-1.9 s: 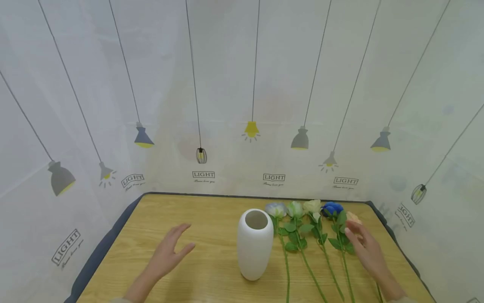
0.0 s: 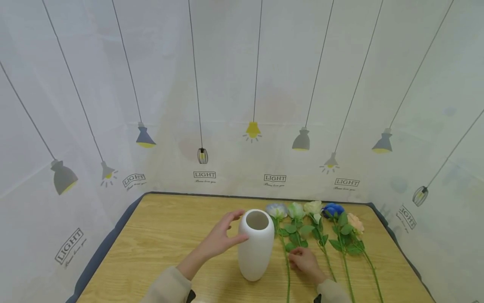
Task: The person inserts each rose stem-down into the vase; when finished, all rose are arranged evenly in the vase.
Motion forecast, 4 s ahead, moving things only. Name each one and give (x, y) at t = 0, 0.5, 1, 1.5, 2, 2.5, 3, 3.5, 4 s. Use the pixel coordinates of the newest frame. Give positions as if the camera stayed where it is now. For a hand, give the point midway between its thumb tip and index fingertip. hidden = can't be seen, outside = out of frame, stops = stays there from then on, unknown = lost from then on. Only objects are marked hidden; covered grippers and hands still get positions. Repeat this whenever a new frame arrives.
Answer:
pale blue rose: (278, 215) (278, 215) (278, 215) (276, 215) (277, 198) (289, 173) (297, 149) (301, 114) (297, 76)
right hand: (288, 249) (284, 249) (285, 251) (285, 246) (289, 232) (298, 219) (302, 203) (301, 179) (292, 156)

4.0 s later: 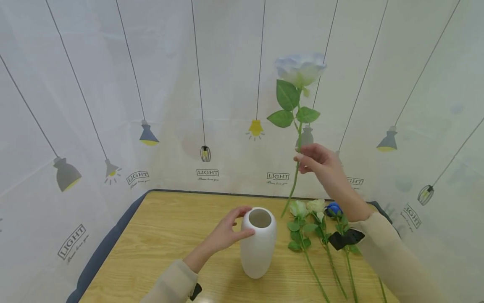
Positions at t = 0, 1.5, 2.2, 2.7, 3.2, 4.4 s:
pale blue rose: (301, 74) (250, 145) (243, 159) (237, 166) (254, 184) (252, 183)
right hand: (295, 154) (259, 204) (258, 214) (257, 216) (260, 207) (255, 201)

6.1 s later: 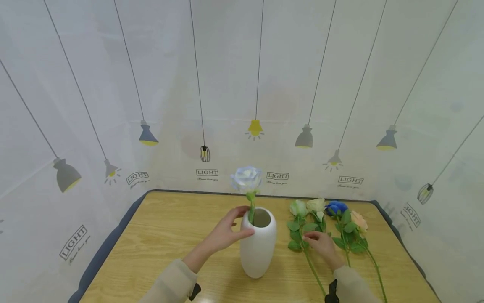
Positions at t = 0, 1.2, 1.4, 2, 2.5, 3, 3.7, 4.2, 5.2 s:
light green rose: (299, 210) (300, 208) (297, 206) (293, 190) (293, 171) (296, 144) (302, 102) (293, 80) (260, 114)
right hand: (301, 232) (305, 240) (306, 237) (311, 229) (310, 218) (309, 201) (308, 174) (296, 160) (268, 181)

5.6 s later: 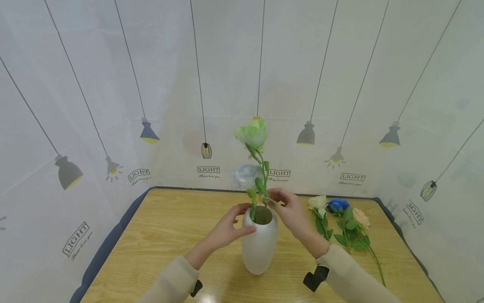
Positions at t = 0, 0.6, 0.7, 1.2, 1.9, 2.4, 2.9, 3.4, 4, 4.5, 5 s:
light green rose: (252, 136) (252, 148) (253, 149) (274, 158) (264, 163) (266, 168) stops
right hand: (266, 194) (266, 202) (267, 203) (271, 197) (266, 184) (265, 187) (263, 192) (262, 190) (290, 197) (318, 212) (329, 222)

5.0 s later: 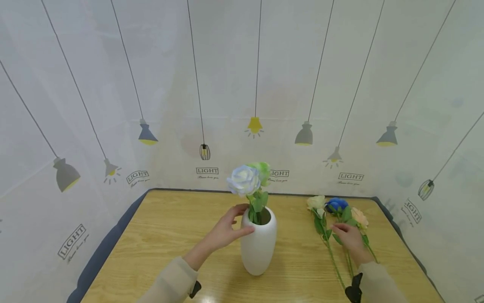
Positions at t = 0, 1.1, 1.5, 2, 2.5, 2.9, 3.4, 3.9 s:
cream rose: (317, 205) (317, 205) (316, 204) (316, 204) (306, 205) (299, 201) (303, 177) (307, 154)
right hand: (328, 222) (324, 238) (324, 241) (324, 242) (321, 243) (319, 237) (317, 216) (314, 202)

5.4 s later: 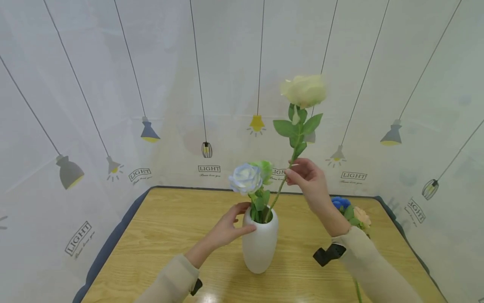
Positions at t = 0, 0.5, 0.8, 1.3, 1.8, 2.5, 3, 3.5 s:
cream rose: (304, 93) (276, 121) (270, 132) (274, 150) (275, 151) (271, 179) (278, 180) (277, 179)
right hand: (287, 167) (272, 185) (269, 194) (269, 205) (269, 205) (278, 188) (283, 186) (284, 185)

